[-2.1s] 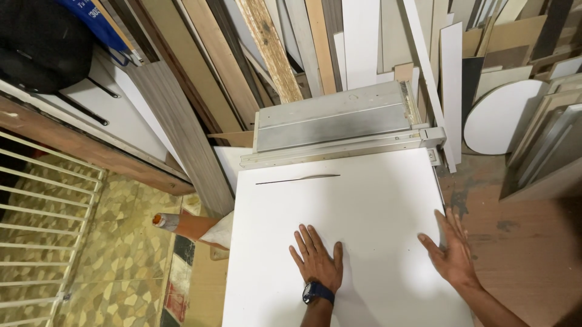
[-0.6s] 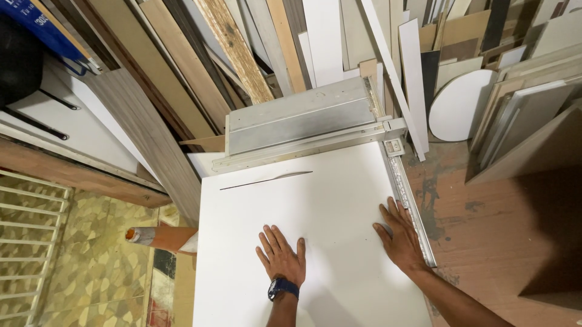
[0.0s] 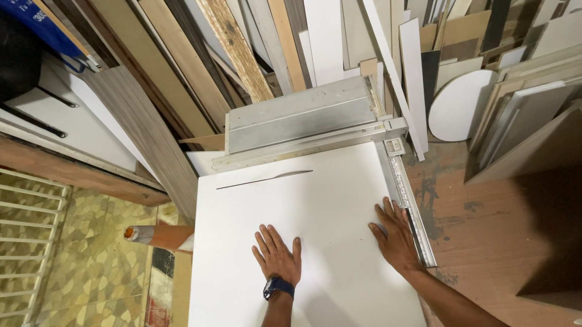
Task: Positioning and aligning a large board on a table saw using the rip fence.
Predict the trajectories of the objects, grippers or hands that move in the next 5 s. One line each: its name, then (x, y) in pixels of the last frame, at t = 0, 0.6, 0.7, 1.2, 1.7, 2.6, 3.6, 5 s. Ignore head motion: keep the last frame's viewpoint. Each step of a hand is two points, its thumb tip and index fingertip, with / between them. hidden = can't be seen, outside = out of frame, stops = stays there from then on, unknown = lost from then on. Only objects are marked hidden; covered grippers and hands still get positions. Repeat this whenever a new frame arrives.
large white board: (298, 247) (294, 246) (293, 247) (291, 247) (288, 247) (283, 248) (277, 249) (268, 254)
right hand: (372, 225)/(377, 204) (368, 225)/(373, 205) (368, 226)/(372, 205) (364, 226)/(369, 207) (361, 226)/(365, 207) (355, 228)/(360, 208) (351, 228)/(355, 209) (343, 228)/(346, 209)

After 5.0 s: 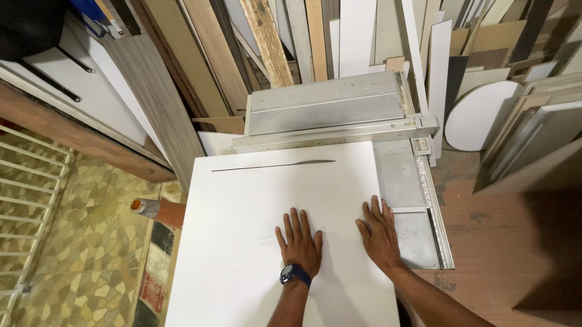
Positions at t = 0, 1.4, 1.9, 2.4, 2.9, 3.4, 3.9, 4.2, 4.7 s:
large white board: (283, 240) (277, 241) (275, 242) (274, 241) (272, 242) stops
left hand: (319, 233)/(302, 212) (313, 232)/(295, 212) (311, 232)/(293, 212) (309, 232)/(292, 212) stops
right hand: (360, 222)/(365, 204) (353, 222)/(358, 205) (351, 223)/(356, 205) (349, 223)/(354, 205) stops

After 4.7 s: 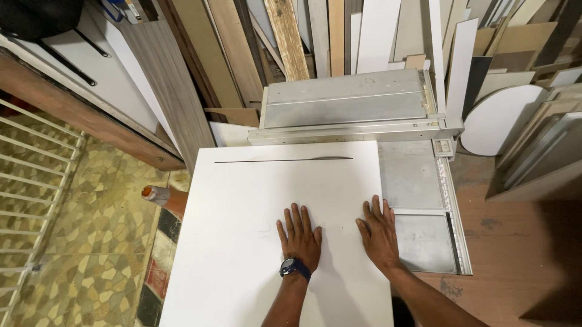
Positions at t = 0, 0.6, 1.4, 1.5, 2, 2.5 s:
left hand: (319, 228)/(303, 207) (319, 229)/(303, 208) (186, 232)/(179, 246) (186, 230)/(181, 247) (185, 229)/(182, 245) (188, 230)/(186, 244)

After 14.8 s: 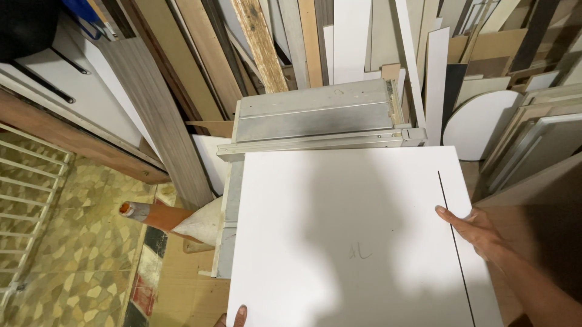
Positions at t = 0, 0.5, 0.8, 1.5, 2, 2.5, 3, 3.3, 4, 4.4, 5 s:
right hand: (437, 208)/(461, 225) (436, 209)/(466, 223) (436, 208)/(460, 224) (436, 207)/(462, 226) (436, 208)/(468, 223) (435, 208)/(470, 221) (436, 208)/(460, 225) (436, 208)/(460, 225) (435, 209)/(461, 225) (435, 208)/(464, 225) (435, 209)/(474, 221)

